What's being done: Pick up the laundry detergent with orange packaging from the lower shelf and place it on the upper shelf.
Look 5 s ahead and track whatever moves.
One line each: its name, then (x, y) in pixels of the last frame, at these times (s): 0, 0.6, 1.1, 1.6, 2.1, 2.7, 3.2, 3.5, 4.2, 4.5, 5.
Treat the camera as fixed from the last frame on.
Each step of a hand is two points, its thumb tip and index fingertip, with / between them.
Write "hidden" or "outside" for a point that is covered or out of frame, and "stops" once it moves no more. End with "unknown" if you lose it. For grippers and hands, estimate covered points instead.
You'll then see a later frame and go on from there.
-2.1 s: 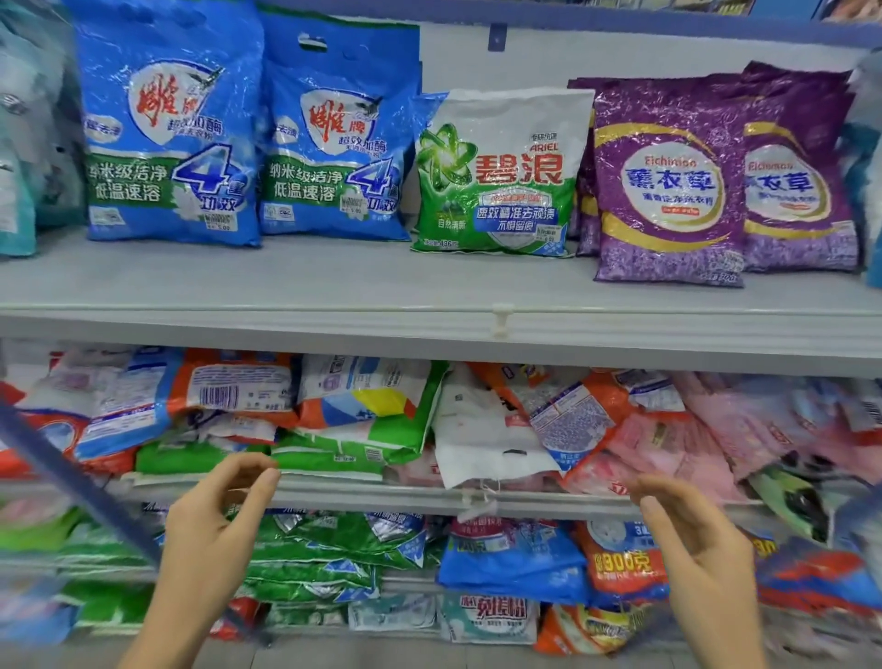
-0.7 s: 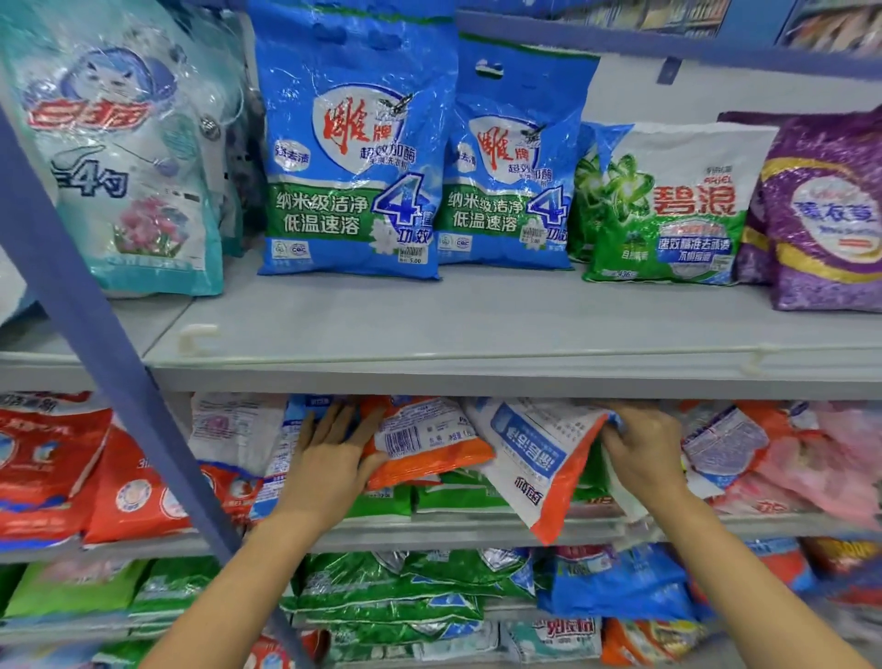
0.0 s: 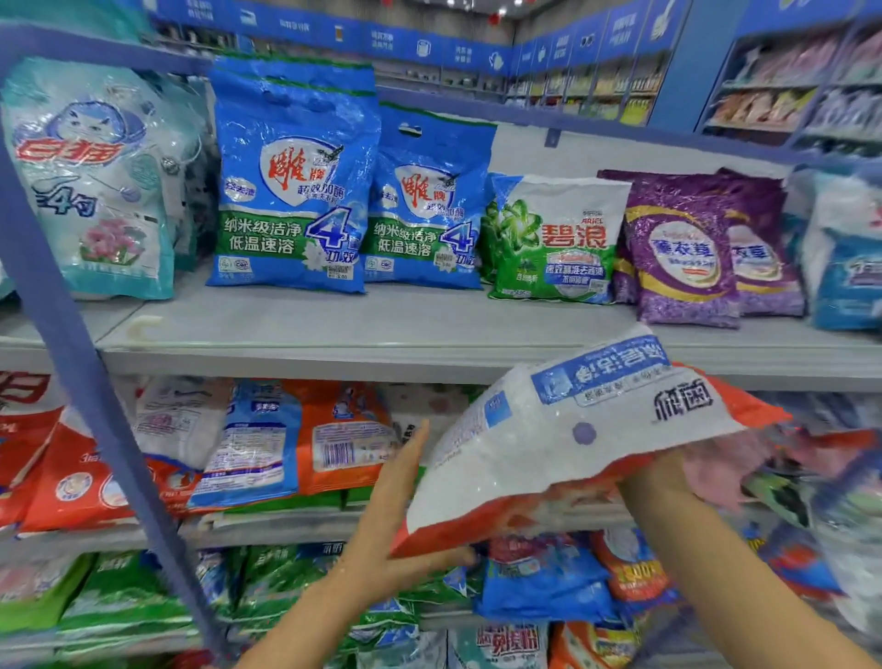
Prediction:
orange OMO detergent bag: (482, 412) (520, 378) (457, 356) (114, 371) outside outside outside outside outside outside outside

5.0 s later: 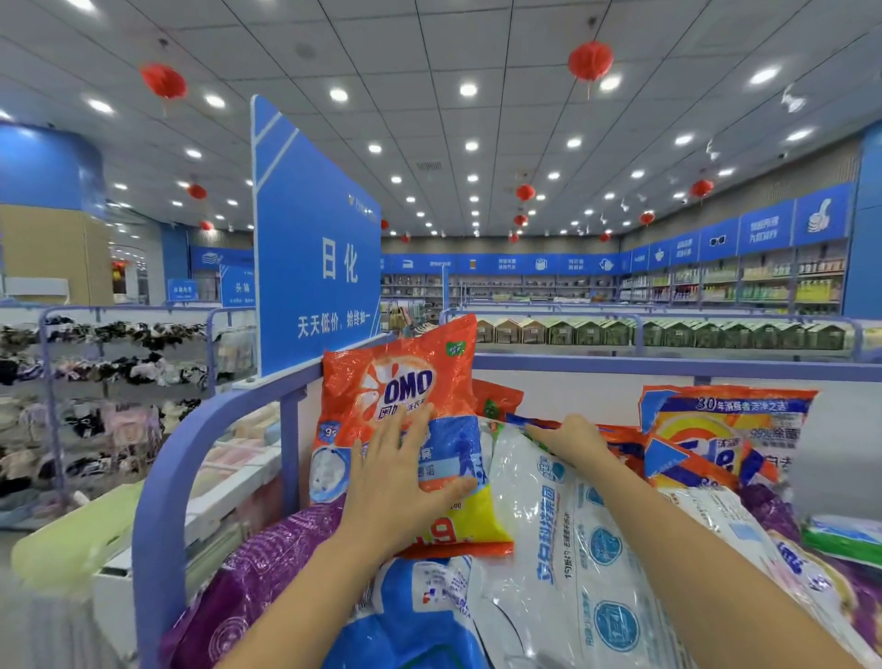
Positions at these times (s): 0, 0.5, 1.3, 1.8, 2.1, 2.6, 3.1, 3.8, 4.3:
orange OMO detergent bag: (407, 435) (407, 437) (378, 436) stops
green and white Ariel detergent bag: (493, 443) (512, 412) (558, 381) (503, 453) (496, 455) (503, 449) (502, 445) outside hidden
left hand: (472, 470)/(428, 394) (476, 485)/(432, 403) (622, 497)/(520, 374) (463, 427)/(460, 408) (428, 425)/(500, 410) (423, 428)/(453, 425) (419, 418)/(453, 403) (794, 518)/(831, 503) unknown
right hand: (522, 422)/(556, 441) (526, 385)/(532, 377) (545, 273)/(567, 269) (544, 312)/(551, 294) (537, 337)/(555, 378) (554, 300)/(560, 343) (569, 284)/(557, 294) outside unknown

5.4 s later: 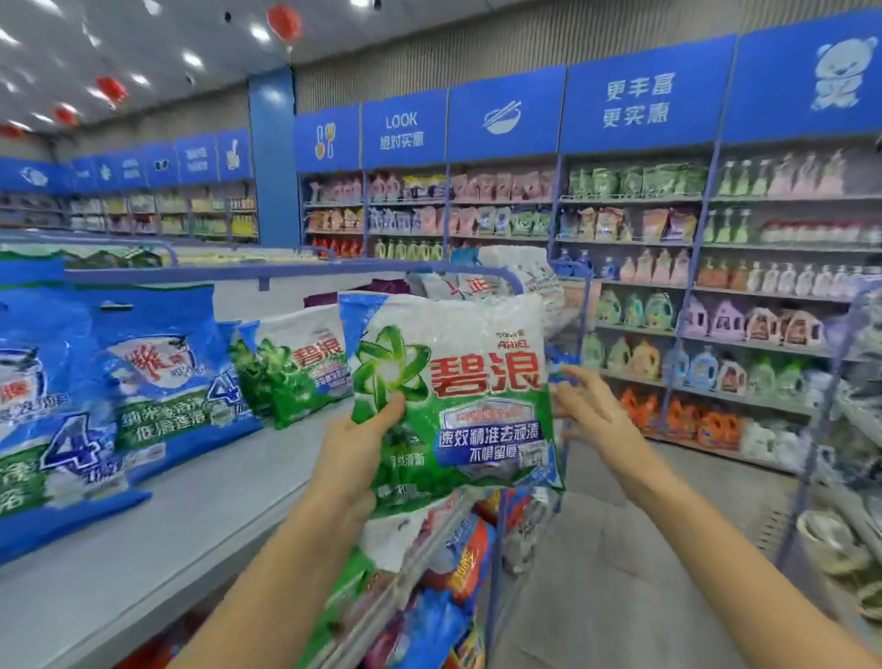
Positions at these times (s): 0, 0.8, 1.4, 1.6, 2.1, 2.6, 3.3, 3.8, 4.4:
green and white Ariel detergent bag: (452, 400) (312, 363) (315, 372) stops
left hand: (406, 395)/(411, 398) (307, 366)/(309, 367) (287, 369)/(269, 371) (278, 383)/(260, 374) unknown
right hand: (551, 381)/(551, 364) (360, 349)/(352, 343) (366, 345)/(364, 328) (397, 325)/(402, 318) (340, 552)/(343, 571) unknown

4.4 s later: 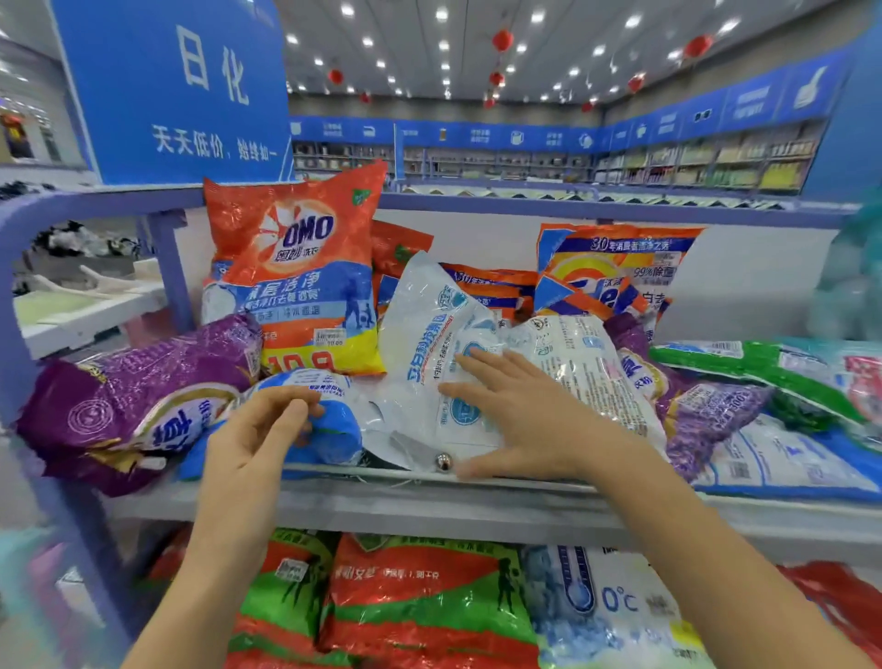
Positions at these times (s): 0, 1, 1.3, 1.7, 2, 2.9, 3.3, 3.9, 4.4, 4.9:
teal and white Liby detergent bag: (510, 375) (625, 286) (690, 280) (664, 319) (681, 352) outside outside outside outside outside
left hand: (298, 402)/(322, 400) (300, 400)/(315, 397) (433, 360)/(426, 345) (510, 330)/(522, 325) (581, 354)/(566, 339) outside outside outside outside outside
right hand: (448, 458)/(435, 367) (688, 234)/(704, 281) (815, 227)/(768, 242) (813, 297)/(722, 294) outside/(862, 245) unknown

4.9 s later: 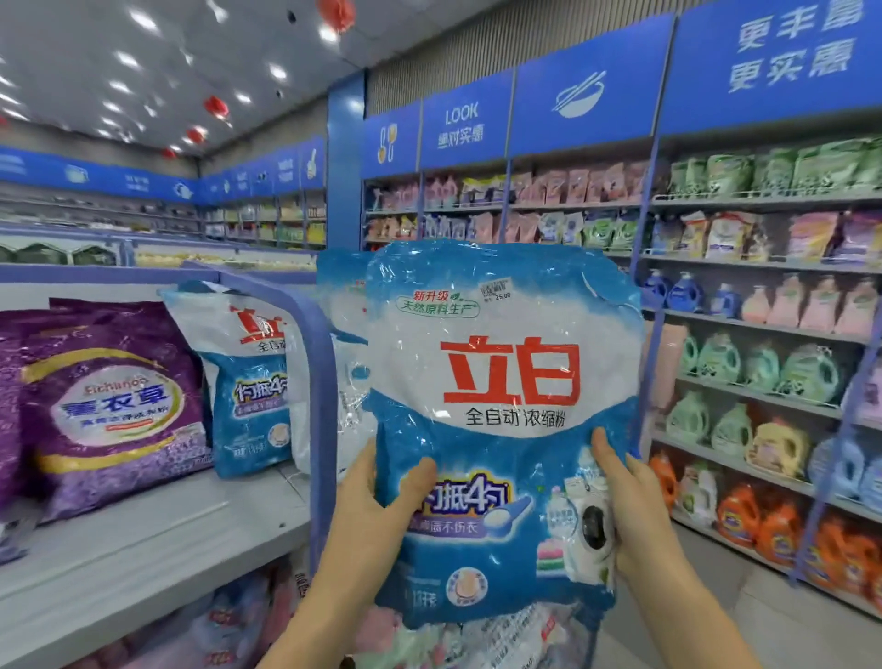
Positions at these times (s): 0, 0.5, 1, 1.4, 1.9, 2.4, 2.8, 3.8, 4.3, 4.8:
teal and white Liby detergent bag: (499, 428) (473, 326) (441, 299) (356, 361) (324, 377) (278, 399) (276, 400) (275, 393) (350, 369) (350, 369)
second teal and white Liby detergent bag: (347, 407) (347, 407) (347, 407) (347, 407) (347, 407) (347, 407) (418, 395) (470, 352) (450, 352) (459, 340)
left hand: (433, 465)/(419, 435) (392, 458)/(385, 434) (398, 369)/(404, 354) (250, 383)/(271, 375) (223, 353)/(236, 363) (161, 355)/(183, 367) (199, 368)/(204, 385) (199, 368)/(218, 396) (389, 375)/(400, 360) (440, 345)/(419, 355)
right hand: (587, 432)/(567, 440) (531, 325)/(524, 341) (501, 297)/(493, 309) (421, 324)/(412, 339) (384, 336)/(379, 355) (398, 371)/(401, 345) (414, 459)/(400, 425) (514, 344)/(496, 352) (490, 346)/(481, 351) (501, 328)/(478, 334)

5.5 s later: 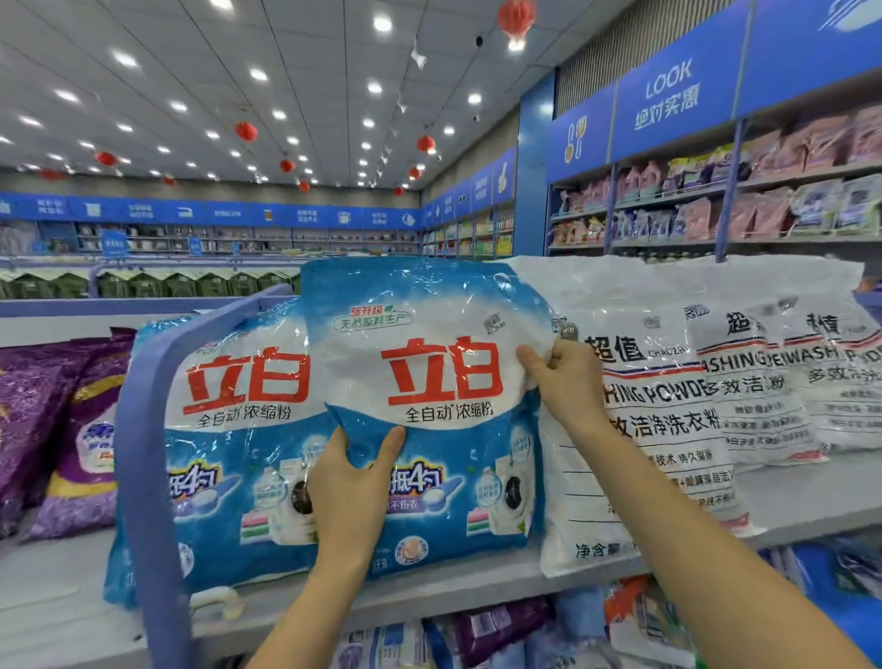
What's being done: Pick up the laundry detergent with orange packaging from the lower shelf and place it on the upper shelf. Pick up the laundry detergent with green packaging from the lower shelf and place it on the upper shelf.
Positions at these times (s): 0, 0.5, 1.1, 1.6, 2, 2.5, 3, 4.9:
teal and white Liby detergent bag: (234, 448) (234, 448) (251, 442) (251, 447) (227, 460) hidden hidden hidden
second teal and white Liby detergent bag: (430, 411) (443, 408) (459, 402) (461, 407) (430, 429) hidden hidden hidden
left hand: (400, 427)/(386, 438) (370, 392)/(348, 390) (411, 482)/(365, 457) (391, 567)/(366, 508) outside/(200, 630) unknown
right hand: (517, 344)/(531, 370) (526, 337)/(523, 344) (428, 466)/(429, 416) (416, 459)/(430, 438) (300, 509)/(302, 469) unknown

